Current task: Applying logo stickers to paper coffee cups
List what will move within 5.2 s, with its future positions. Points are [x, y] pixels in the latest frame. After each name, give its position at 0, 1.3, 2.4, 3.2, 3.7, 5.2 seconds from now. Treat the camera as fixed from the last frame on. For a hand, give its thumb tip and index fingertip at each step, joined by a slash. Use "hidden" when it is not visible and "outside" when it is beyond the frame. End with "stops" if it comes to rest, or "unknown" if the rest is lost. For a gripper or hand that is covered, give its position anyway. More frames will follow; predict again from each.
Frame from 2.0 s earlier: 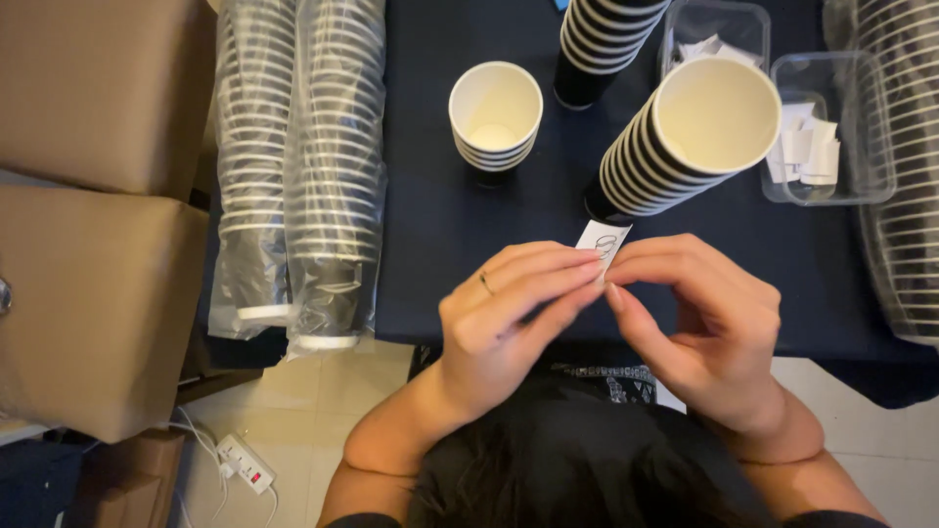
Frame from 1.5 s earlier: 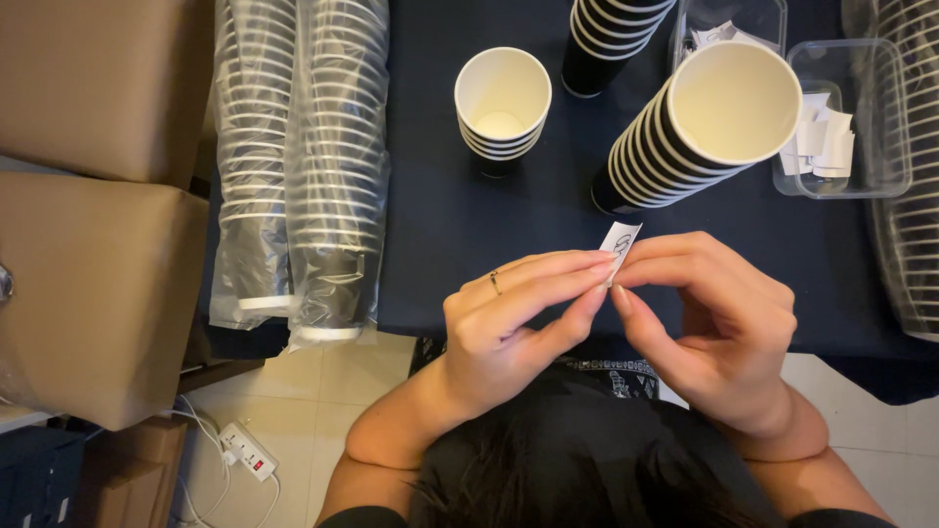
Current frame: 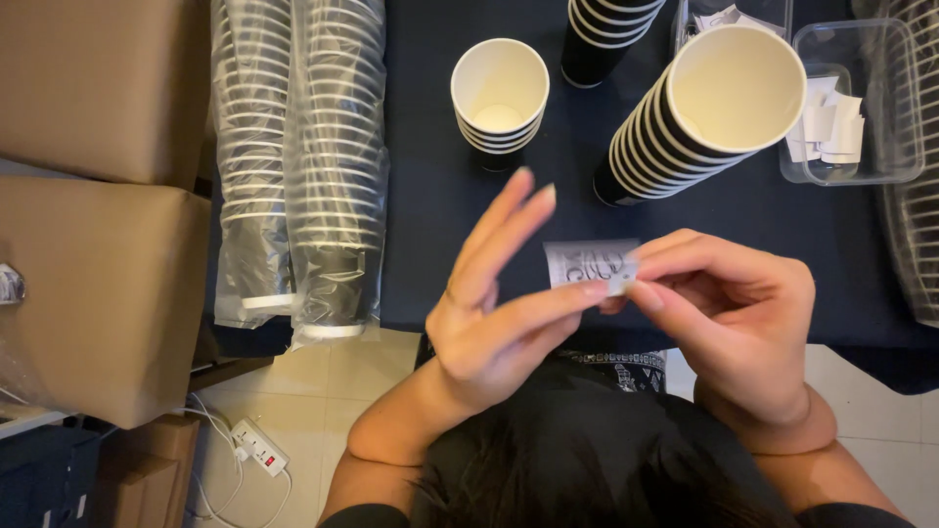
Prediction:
white MC Coffee logo sticker: [591, 265] [563, 261] [613, 253] [604, 270] stops
left hand: [582, 299]/[594, 282] [587, 298]/[577, 248] [612, 300]/[622, 253] [613, 299]/[621, 286] [615, 298]/[621, 287] [609, 285]/[625, 281]
right hand: [634, 292]/[633, 278] [614, 292]/[610, 289] [625, 292]/[626, 282] [633, 319]/[632, 291] [632, 312]/[631, 292] [635, 303]/[626, 298]

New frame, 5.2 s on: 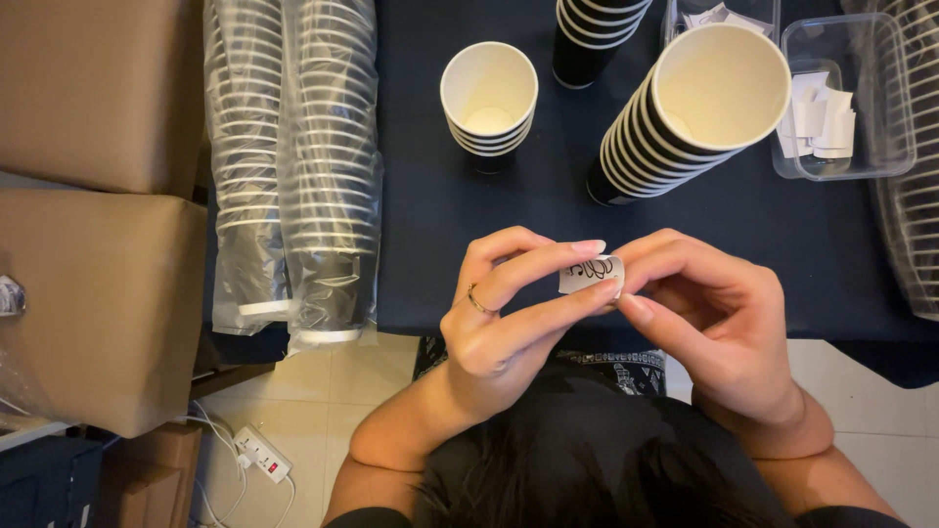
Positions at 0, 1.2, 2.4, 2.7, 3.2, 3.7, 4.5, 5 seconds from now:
white MC Coffee logo sticker: [593, 274] [627, 342] [579, 262] [536, 149] hidden hidden [655, 228] [640, 238]
black paper cup: [489, 92] [489, 92] [489, 92] [489, 92] [491, 108] [514, 169] [548, 258] [551, 252]
short stack of black paper cups: [489, 145] [489, 145] [489, 145] [489, 145] [488, 172] [449, 108] [460, 115] [460, 115]
left hand: [599, 283]/[613, 279] [614, 355]/[615, 349] [554, 273]/[565, 266] [542, 132]/[421, 65] [536, 150]/[469, 60] [505, 118]/[395, 36] [576, 308]/[537, 219] [553, 262]/[530, 216]
right hand: [625, 301]/[616, 296] [653, 372]/[651, 371] [598, 279]/[595, 271] [557, 173]/[549, 159] [471, 147]/[512, 39] unknown

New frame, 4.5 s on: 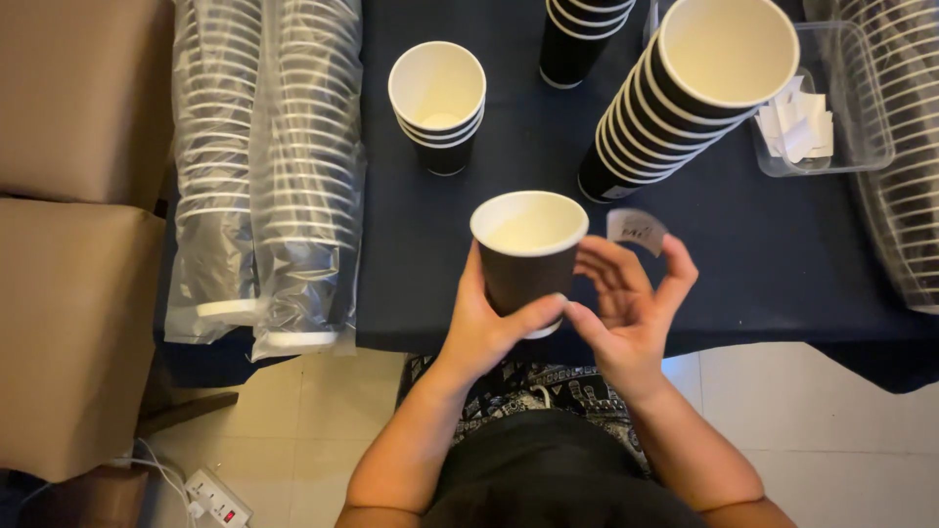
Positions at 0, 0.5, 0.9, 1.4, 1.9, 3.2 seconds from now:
white MC Coffee logo sticker: [635, 229] [621, 241] [561, 288] [559, 288] [568, 307] hidden
black paper cup: [528, 260] [530, 257] [532, 268] [535, 273] [557, 297] hidden
left hand: [559, 312]/[516, 222] [533, 266]/[508, 223] [513, 272]/[501, 229] [548, 295]/[511, 236] [548, 306]/[535, 257] unknown
right hand: [566, 306]/[670, 234] [636, 283]/[640, 250] [575, 298]/[589, 284] [568, 298]/[582, 285] [586, 274]/[605, 295] [565, 209]/[626, 130]

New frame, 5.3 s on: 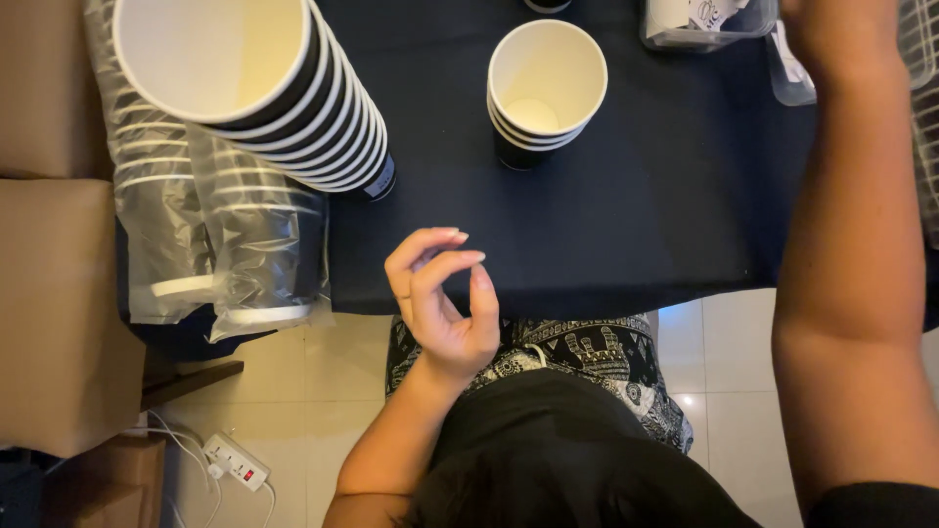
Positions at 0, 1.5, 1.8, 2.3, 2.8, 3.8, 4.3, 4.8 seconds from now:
white MC Coffee logo sticker: hidden [543, 261] [546, 264] [551, 264] [556, 260] [529, 252] [586, 263] [656, 21]
left hand: [481, 270]/[480, 261] [567, 303]/[550, 254] [569, 305]/[552, 257] [573, 306]/[556, 255] [578, 303]/[561, 251] [475, 287]/[482, 276] [578, 308]/[563, 287] [585, 158]/[495, 59]
right hand: outside [589, 291]/[588, 290] [592, 294]/[589, 290] [598, 293]/[598, 293] [601, 290]/[604, 293] unknown

